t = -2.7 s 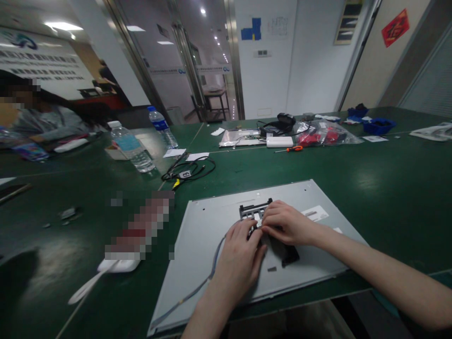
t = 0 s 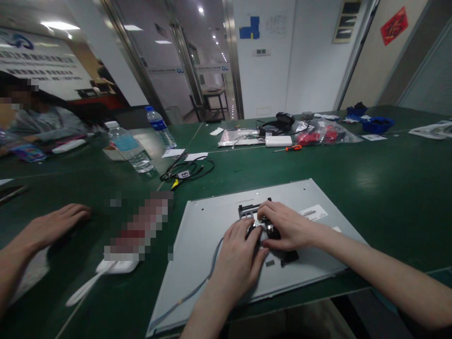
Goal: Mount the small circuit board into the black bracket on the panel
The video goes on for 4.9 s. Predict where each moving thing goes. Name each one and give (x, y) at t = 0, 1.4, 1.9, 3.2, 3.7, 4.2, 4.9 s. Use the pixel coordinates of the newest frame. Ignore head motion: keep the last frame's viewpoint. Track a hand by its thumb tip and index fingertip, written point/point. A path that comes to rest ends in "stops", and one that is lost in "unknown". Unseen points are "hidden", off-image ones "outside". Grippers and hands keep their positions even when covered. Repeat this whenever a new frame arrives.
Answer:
left hand: (264, 249)/(267, 231) (269, 256)/(265, 231) (271, 256)/(266, 229) (261, 254)/(266, 232) (262, 253)/(265, 234) stops
right hand: (268, 243)/(259, 223) (268, 252)/(250, 217) (266, 229)/(256, 208) (304, 258)/(294, 249) (264, 244)/(255, 225) (260, 243)/(257, 226) (266, 241)/(256, 225)

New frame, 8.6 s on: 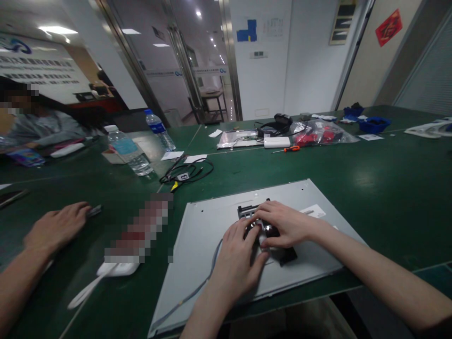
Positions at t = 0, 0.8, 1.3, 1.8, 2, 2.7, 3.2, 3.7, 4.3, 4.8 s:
left hand: (264, 252)/(265, 229) (263, 250)/(264, 230) (261, 251)/(262, 230) (265, 255)/(264, 231) (265, 252)/(264, 231) (263, 249)/(264, 240) (265, 253)/(265, 238) (270, 259)/(266, 237) (270, 262)/(266, 232) (268, 256)/(265, 234)
right hand: (265, 246)/(252, 224) (264, 229)/(260, 228) (264, 229)/(260, 229) (266, 223)/(258, 225) (265, 223)/(257, 224) (264, 225)/(260, 229) (265, 223)/(259, 224) (264, 223)/(256, 220) stops

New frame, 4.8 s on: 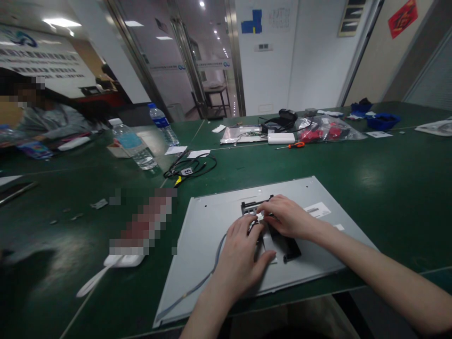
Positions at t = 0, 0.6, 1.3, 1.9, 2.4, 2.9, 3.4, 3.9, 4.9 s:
right hand: (269, 218)/(258, 216) (269, 219)/(258, 215) (269, 218)/(260, 216) (269, 218)/(260, 216) (270, 216)/(259, 213) (269, 215)/(260, 213) (269, 216)/(260, 214) (269, 228)/(266, 222) (271, 241)/(262, 221)

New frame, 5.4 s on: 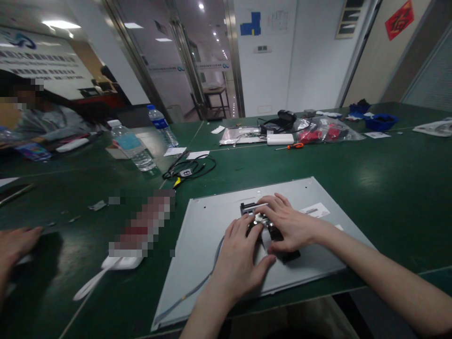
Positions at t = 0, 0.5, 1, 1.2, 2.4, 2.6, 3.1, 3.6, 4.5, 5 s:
left hand: (270, 256)/(268, 227) (270, 258)/(269, 227) (270, 258)/(268, 227) (269, 258)/(268, 227) (268, 255)/(266, 227) (266, 251)/(266, 226) stops
right hand: (272, 251)/(255, 216) (270, 242)/(255, 211) (268, 244)/(254, 211) (268, 245)/(254, 210) (265, 239)/(258, 218) (266, 229)/(262, 221) (266, 227)/(263, 225) (267, 230)/(263, 229) (269, 238)/(264, 227) (268, 242)/(265, 229)

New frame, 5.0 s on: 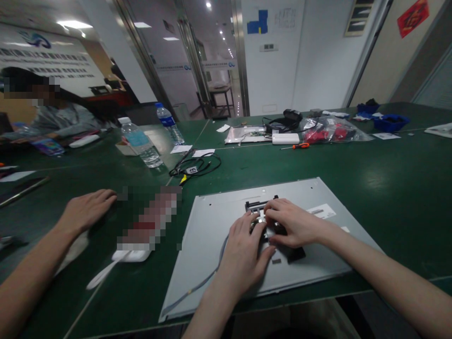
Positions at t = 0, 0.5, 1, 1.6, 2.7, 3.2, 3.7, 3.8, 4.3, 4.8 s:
right hand: (274, 240)/(270, 228) (273, 241)/(268, 227) (275, 235)/(270, 227) (274, 234)/(267, 228) (271, 230)/(269, 232) (270, 227)/(269, 229) (270, 228)/(267, 229) (270, 227)/(267, 229) (272, 229)/(266, 225) (274, 239)/(268, 225)

